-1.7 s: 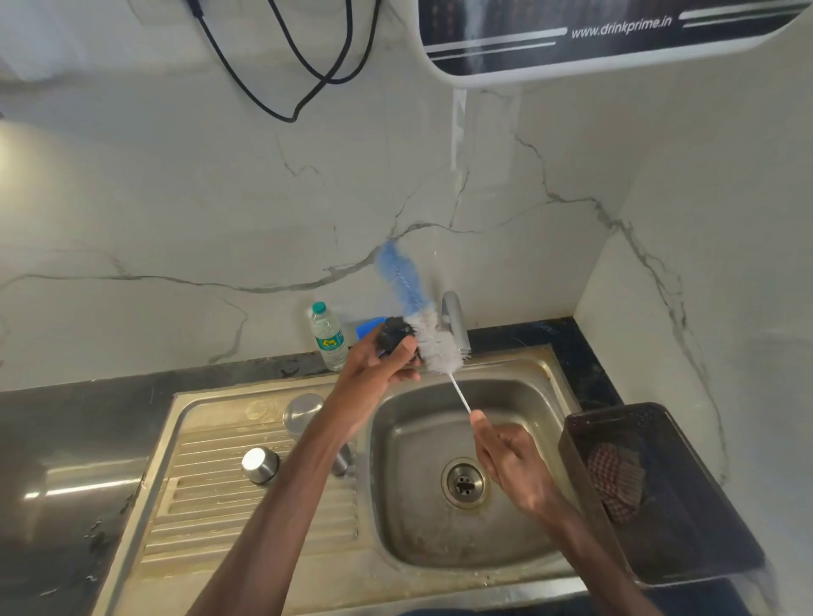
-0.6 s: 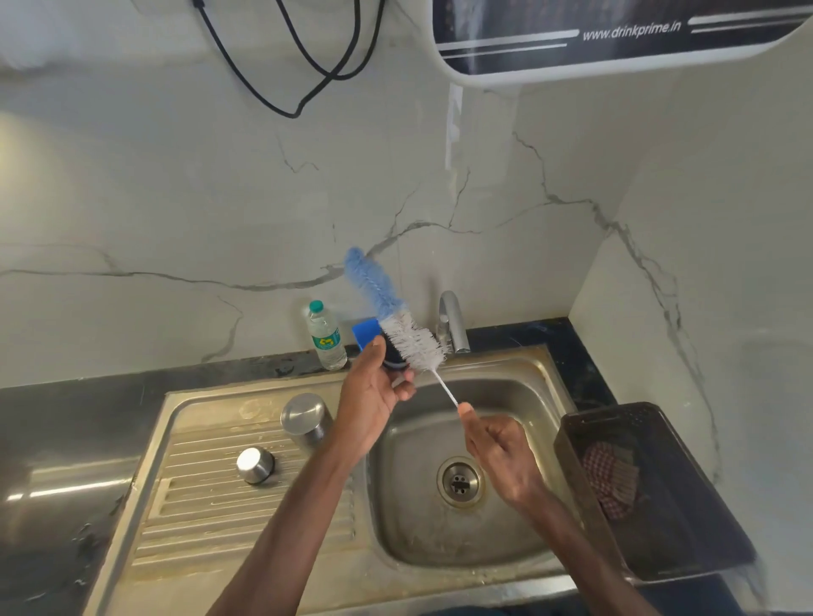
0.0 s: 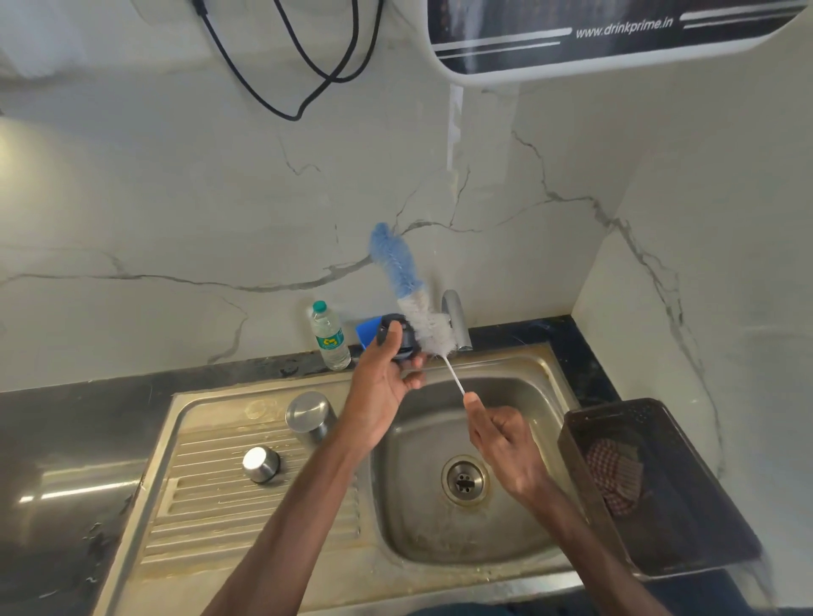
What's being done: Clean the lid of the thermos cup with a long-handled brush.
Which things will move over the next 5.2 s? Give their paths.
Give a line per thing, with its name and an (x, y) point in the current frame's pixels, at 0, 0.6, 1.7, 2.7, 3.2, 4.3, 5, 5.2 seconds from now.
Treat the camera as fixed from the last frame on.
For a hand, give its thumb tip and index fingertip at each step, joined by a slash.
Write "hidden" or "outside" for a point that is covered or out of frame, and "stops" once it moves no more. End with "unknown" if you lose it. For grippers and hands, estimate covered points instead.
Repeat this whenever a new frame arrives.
blue and white bottle brush: (442, 352) (457, 359) (457, 372) (458, 353) (463, 362) (459, 363) (473, 314) (482, 325)
black thermos stopper: (399, 335) (411, 344) (399, 340) (415, 343) (404, 334) (395, 327) (456, 369) (461, 375)
left hand: (404, 326)/(419, 330) (404, 331)/(425, 335) (405, 341)/(408, 321) (430, 341)/(430, 323) (409, 331)/(410, 309) (392, 320)/(401, 307) (449, 370)/(451, 346) (448, 378)/(451, 350)
right hand: (468, 397)/(498, 444) (479, 405)/(507, 458) (484, 408)/(520, 452) (486, 391)/(520, 436) (490, 400)/(523, 446) (486, 400)/(516, 445) (476, 367)/(449, 374) (479, 370)/(456, 376)

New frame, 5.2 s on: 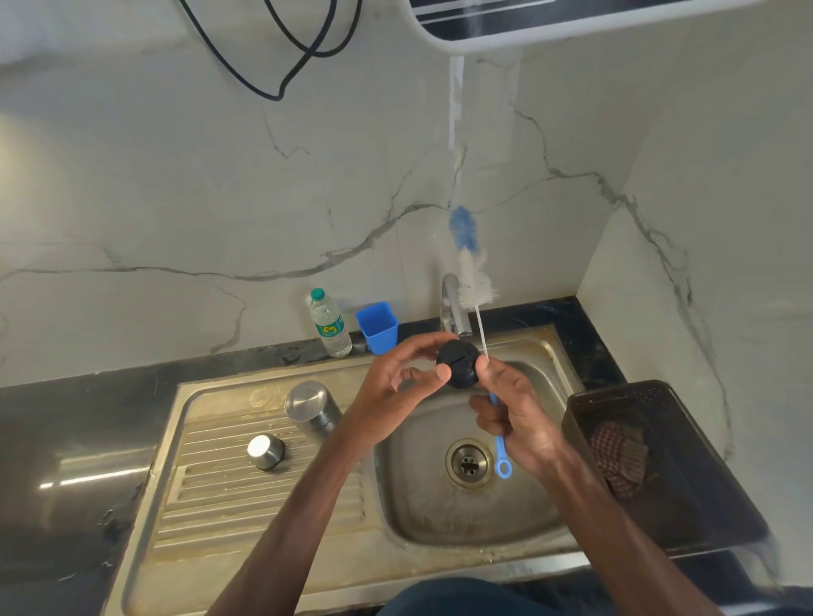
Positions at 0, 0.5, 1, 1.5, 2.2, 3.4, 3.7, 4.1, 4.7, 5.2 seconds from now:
blue and white bottle brush: (479, 311) (487, 311) (487, 313) (505, 324) (472, 320) (431, 342) (429, 343) (432, 338) (432, 350) (437, 352)
black thermos stopper: (459, 363) (459, 365) (459, 374) (467, 362) (426, 348) (402, 342) (403, 348) (410, 348) (399, 344) (404, 346)
left hand: (445, 366)/(448, 337) (461, 381)/(446, 340) (462, 393)/(436, 365) (473, 386)/(451, 334) (413, 353)/(422, 331) (416, 355)/(405, 319) (419, 358)/(404, 319) (423, 360)/(411, 320) (422, 354)/(412, 320) (425, 353)/(420, 330)
right hand: (476, 358)/(454, 364) (469, 370)/(456, 355) (468, 378)/(458, 361) (474, 365)/(473, 366) (496, 368)/(471, 363) (467, 386)/(444, 396) (465, 386)/(444, 398) (468, 379)/(447, 392) (466, 395)/(446, 408) (470, 397)/(449, 409)

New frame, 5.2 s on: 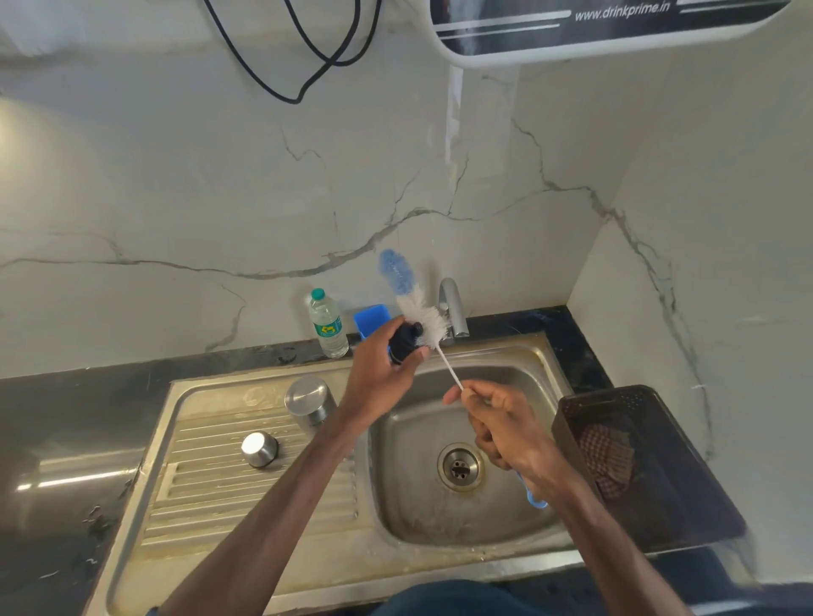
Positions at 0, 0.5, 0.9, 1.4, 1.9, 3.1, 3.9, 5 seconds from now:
blue and white bottle brush: (438, 347) (438, 359) (436, 357) (433, 353) (436, 348) (438, 347) (431, 349) (391, 352)
black thermos stopper: (405, 342) (405, 345) (414, 361) (392, 344) (412, 357) (414, 361) (407, 356) (361, 390)
left hand: (426, 348)/(422, 326) (423, 355)/(416, 337) (427, 371)/(420, 359) (412, 353)/(408, 331) (430, 368)/(428, 351) (411, 344)/(419, 333) (423, 358)/(418, 339) (351, 369)/(378, 369)
right hand: (469, 390)/(449, 401) (469, 401)/(448, 412) (468, 398)/(447, 410) (466, 397)/(445, 408) (468, 392)/(447, 403) (469, 389)/(448, 400) (462, 385)/(441, 398) (421, 392)/(403, 401)

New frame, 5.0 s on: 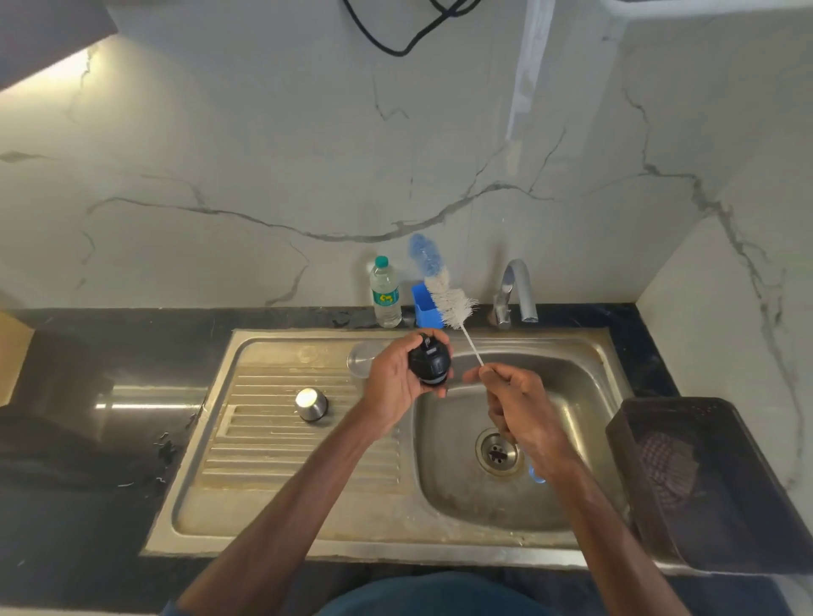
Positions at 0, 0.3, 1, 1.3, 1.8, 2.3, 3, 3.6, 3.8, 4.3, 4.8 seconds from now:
blue and white bottle brush: (462, 328) (480, 318) (471, 329) (469, 330) (422, 327) (411, 335) (414, 336) (411, 341) (411, 341) (411, 344) (427, 355)
black thermos stopper: (429, 361) (441, 344) (428, 349) (427, 348) (344, 333) (331, 405) (347, 399) stops
steel thermos cup lid: (310, 404) (310, 404) (310, 404) (310, 404) (310, 404) (310, 404) (310, 404) (310, 404) (310, 404) (313, 407) (325, 441)
left hand: (423, 339)/(448, 343) (436, 321)/(461, 328) (435, 331)/(443, 335) (434, 332)/(445, 331) (365, 339)/(359, 315) (335, 424)/(337, 392) (352, 414)/(344, 387) (354, 417)/(344, 389) (354, 418)/(343, 387) (316, 426)/(320, 395) (328, 461)/(316, 428)
right hand: (489, 372)/(469, 378) (500, 359)/(479, 364) (492, 368)/(472, 374) (491, 370)/(471, 376) (444, 365)/(426, 372) (426, 370)/(408, 376) (429, 370)/(413, 376) (427, 374)/(411, 381) (427, 374)/(410, 382) (427, 377)/(411, 384) (447, 392)/(430, 398)

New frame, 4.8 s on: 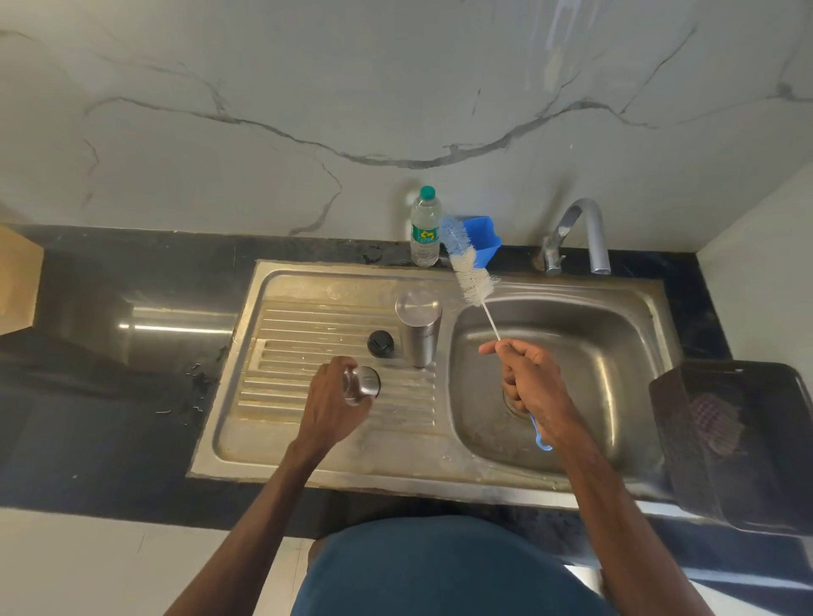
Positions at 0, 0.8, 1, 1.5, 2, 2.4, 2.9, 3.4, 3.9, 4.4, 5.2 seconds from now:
blue and white bottle brush: (484, 305) (616, 320) (616, 321) (623, 315) (664, 299) (666, 300) (658, 309) (649, 303) (664, 305) (666, 291) (680, 294)
steel thermos cup lid: (362, 382) (515, 281) (515, 223) (539, 218) (538, 210) (522, 203) (532, 203) (545, 217) (528, 208) (542, 225) (560, 226)
left hand: (367, 402)/(354, 370) (520, 276)/(519, 279) (517, 210)/(526, 216) (547, 212)/(550, 220) (556, 202)/(546, 211) (540, 197)/(529, 207) (549, 199)/(544, 212) (561, 201)/(546, 220) (554, 187)/(528, 209) (561, 210)/(546, 223) (584, 212)/(565, 227)
right hand: (503, 346)/(484, 351) (654, 367)/(636, 359) (652, 365)/(639, 372) (653, 349)/(649, 365) (700, 330)/(704, 330) (705, 325)/(700, 338) (691, 333)/(687, 356) (685, 330)/(695, 351) (700, 332)/(710, 359) (706, 310)/(710, 337) (669, 294)/(679, 319)

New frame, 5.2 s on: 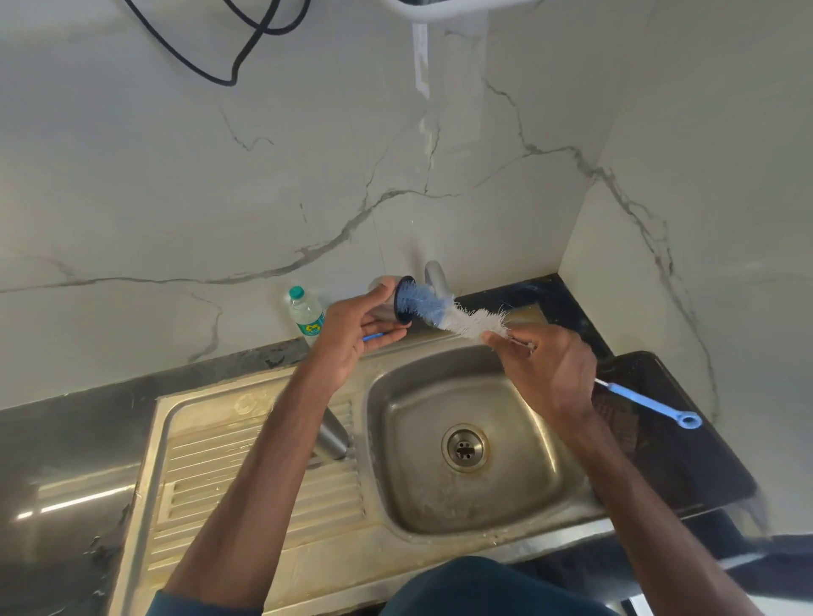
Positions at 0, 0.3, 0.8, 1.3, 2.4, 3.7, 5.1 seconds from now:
blue and white bottle brush: (495, 331) (489, 343) (497, 349) (489, 355) (509, 348) (477, 344) (438, 353)
steel thermos cup lid: (394, 298) (392, 304) (396, 301) (381, 306) (400, 317) (404, 325) (388, 326)
left hand: (393, 287)/(396, 299) (395, 293)/(395, 306) (394, 294)/(390, 302) (380, 309)/(380, 305) (395, 322)/(393, 301) (405, 325)/(407, 319) (398, 329)/(404, 318)
right hand: (488, 334)/(503, 353) (480, 343)/(498, 366) (485, 347)/(501, 374) (474, 355)/(517, 390) (495, 340)/(537, 382) (478, 352)/(464, 345) (459, 368)/(459, 412)

